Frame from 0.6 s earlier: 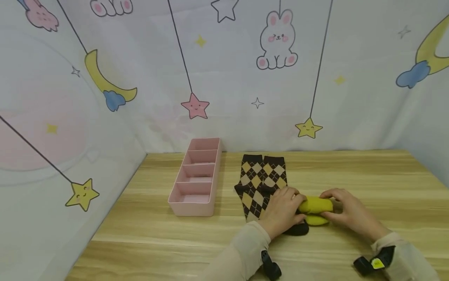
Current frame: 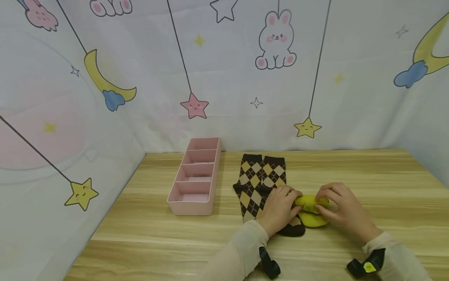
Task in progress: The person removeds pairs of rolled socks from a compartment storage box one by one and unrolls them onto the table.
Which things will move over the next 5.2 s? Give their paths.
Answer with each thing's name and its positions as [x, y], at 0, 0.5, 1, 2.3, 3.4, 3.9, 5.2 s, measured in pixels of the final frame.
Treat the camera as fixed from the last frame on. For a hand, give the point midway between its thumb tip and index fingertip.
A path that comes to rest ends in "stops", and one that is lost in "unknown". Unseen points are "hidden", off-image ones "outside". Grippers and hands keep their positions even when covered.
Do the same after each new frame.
yellow sock with cartoon figure: [311, 207] [308, 202] [306, 199] [304, 186] [301, 180] [299, 178] hidden
left hand: [296, 199] [294, 205] [297, 216] [299, 221] [300, 222] [300, 218] [304, 224]
right hand: [308, 201] [310, 198] [308, 196] [302, 180] [301, 175] [300, 178] [301, 171]

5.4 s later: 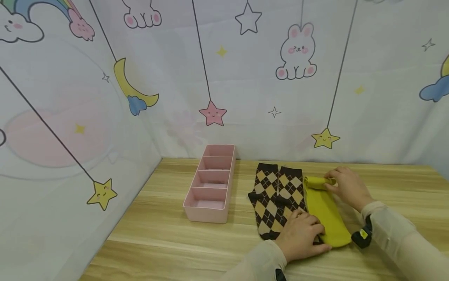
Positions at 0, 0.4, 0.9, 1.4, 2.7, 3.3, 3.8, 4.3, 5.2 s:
right hand: [319, 181] [318, 178] [312, 179] [311, 181] [314, 170] [314, 170] [315, 168] [317, 171] [314, 172]

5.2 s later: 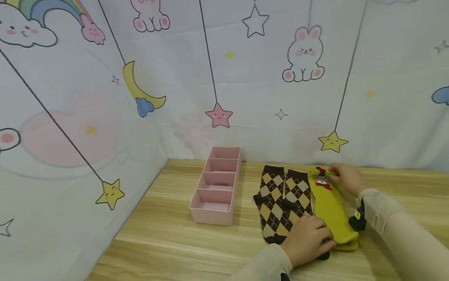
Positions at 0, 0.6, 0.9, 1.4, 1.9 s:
yellow sock with cartoon figure: [330, 208] [334, 202] [338, 200] [354, 205] [363, 209]
left hand: [328, 239] [332, 230] [335, 229] [352, 234] [366, 244]
right hand: [321, 175] [327, 169] [332, 168] [346, 171] [353, 174]

